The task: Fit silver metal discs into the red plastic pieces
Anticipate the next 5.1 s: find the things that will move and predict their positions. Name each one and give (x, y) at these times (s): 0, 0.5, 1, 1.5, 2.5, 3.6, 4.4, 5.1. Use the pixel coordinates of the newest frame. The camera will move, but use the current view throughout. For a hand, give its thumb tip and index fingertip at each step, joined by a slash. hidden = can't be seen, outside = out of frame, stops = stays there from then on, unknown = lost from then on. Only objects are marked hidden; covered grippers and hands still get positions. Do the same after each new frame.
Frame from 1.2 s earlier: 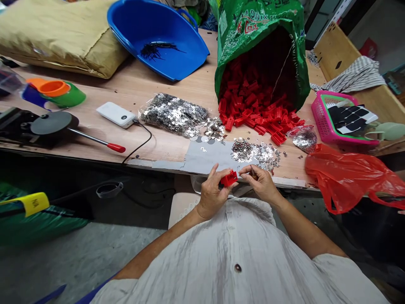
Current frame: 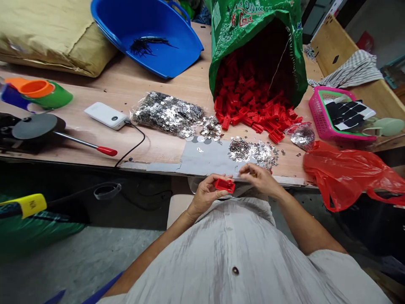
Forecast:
red plastic piece: (225, 185) (225, 180) (224, 179) (227, 177) (223, 171) (221, 169) (224, 175) (221, 188)
left hand: (230, 192)/(227, 183) (231, 186)/(227, 176) (232, 185)/(227, 175) (234, 184)/(231, 173) (230, 178)/(227, 167) (225, 175)/(228, 167) (220, 168)/(222, 173) (222, 180)/(220, 183)
right hand: (242, 176)/(242, 174) (251, 158)/(251, 159) (251, 158)/(250, 159) (236, 174)/(238, 170) (239, 170)/(232, 168) (231, 175)/(227, 175) (231, 180)/(223, 171) (238, 173)/(229, 168)

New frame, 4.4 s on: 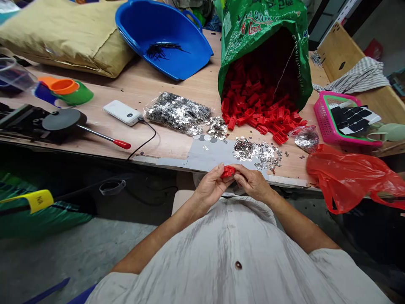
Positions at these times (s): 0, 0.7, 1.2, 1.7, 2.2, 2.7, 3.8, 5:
red plastic piece: (228, 171) (225, 184) hidden hidden hidden hidden hidden hidden
red plastic piece: hidden hidden hidden (256, 133) (213, 174) (206, 173) (218, 172) (230, 184)
small silver metal disc: (206, 147) (206, 147) (206, 147) (206, 147) (206, 147) (203, 145) (225, 167) hidden
left hand: (224, 164)/(226, 169) (226, 176)/(224, 180) (222, 181)/(215, 182) (230, 183)/(231, 180) (213, 165)/(212, 162) (208, 175)/(208, 162) (226, 177)/(223, 165) (234, 190)/(234, 177)
right hand: (234, 176)/(227, 167) (241, 170)/(233, 166) (261, 144)/(261, 138) (259, 134)/(260, 134) (221, 161)/(221, 163) (206, 147)/(203, 147) (228, 171)/(224, 171) (234, 181)/(238, 177)

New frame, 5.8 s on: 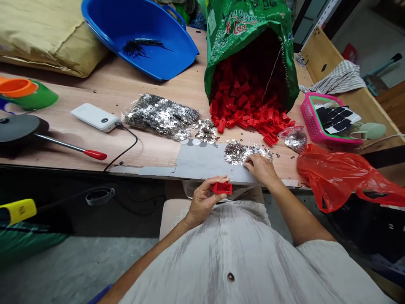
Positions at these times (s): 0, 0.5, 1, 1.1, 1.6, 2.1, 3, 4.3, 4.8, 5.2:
red plastic piece: (222, 187) (217, 181) (220, 177) (220, 177) (221, 179) (216, 173) (217, 174) (222, 183) hidden hidden
red plastic piece: (269, 140) (269, 140) (269, 140) (269, 140) (269, 140) (269, 140) (269, 140) (269, 140) (270, 140) (223, 179)
left hand: (226, 195)/(225, 183) (222, 187)/(219, 175) (222, 180)/(220, 163) (221, 180)/(220, 163) (223, 182)/(223, 167) (222, 179)/(223, 170) (223, 180)/(226, 171) (220, 179)/(217, 185) (216, 188)/(211, 185) (225, 185)/(223, 173)
right hand: (247, 163)/(247, 164) (247, 163)/(245, 162) (232, 180)/(225, 179) (233, 181)/(226, 182) (230, 187)/(228, 184) (233, 179)/(227, 174) (230, 178)/(225, 179) (234, 176)/(226, 173) (272, 145)/(272, 144) (233, 180)/(231, 181)

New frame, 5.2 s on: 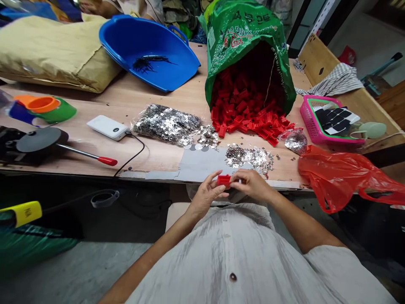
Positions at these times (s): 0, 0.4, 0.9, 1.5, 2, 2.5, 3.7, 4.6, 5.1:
small yellow-handled metal tool: hidden hidden hidden hidden (240, 174) (239, 183) hidden hidden hidden
left hand: (225, 187)/(224, 176) (223, 187)/(216, 179) (223, 183)/(218, 174) (227, 187)/(224, 176) (229, 189)/(226, 178) (230, 194)/(230, 183) (221, 182)/(219, 170) (224, 181)/(222, 169) (223, 182)/(226, 172)
right hand: (234, 182)/(232, 184) (247, 163)/(246, 162) (250, 160)/(248, 159) (229, 180)/(224, 181) (230, 179)/(232, 178) (230, 187)/(233, 183) (237, 169)/(235, 169) (232, 180)/(226, 172) (232, 180)/(227, 179)

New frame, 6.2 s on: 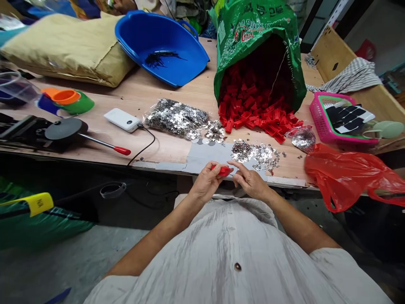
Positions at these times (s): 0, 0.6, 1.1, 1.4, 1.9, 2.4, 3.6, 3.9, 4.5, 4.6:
red plastic piece: hidden hidden (278, 137) (264, 148) (228, 176) (228, 175) (227, 175) (227, 178) stops
left hand: (221, 165)/(220, 168) (223, 170)/(223, 174) (217, 184)/(212, 183) (229, 188)/(230, 187) (233, 179)/(231, 173) (234, 179)/(229, 171) (234, 182)/(230, 171) stops
right hand: (235, 175)/(228, 164) (236, 170)/(228, 169) (282, 140)/(284, 136) unknown

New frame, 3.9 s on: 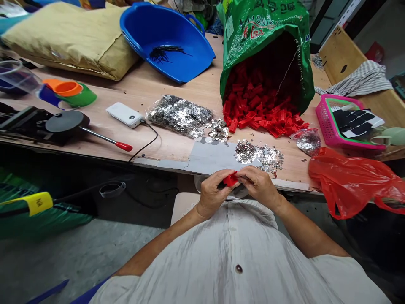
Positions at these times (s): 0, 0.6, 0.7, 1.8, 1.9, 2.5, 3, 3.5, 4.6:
red plastic piece: (230, 180) (231, 179) (232, 180) (234, 182) (234, 184) (227, 178) (223, 173) (228, 170) (229, 172)
left hand: (238, 184)/(235, 173) (237, 185)/(234, 173) (238, 186)/(235, 173) (242, 189)/(240, 177) (241, 191)/(239, 180) (231, 183)/(228, 171) (228, 177)/(224, 165) (231, 174)/(229, 159) (233, 177)/(232, 163)
right hand: (240, 177)/(233, 177) (241, 175)/(242, 175) (240, 175)/(241, 176) (239, 181)/(244, 177) (240, 183)/(243, 179) (253, 163)/(251, 162) (253, 159)/(251, 159) (240, 175)/(233, 176) (238, 180)/(232, 181)

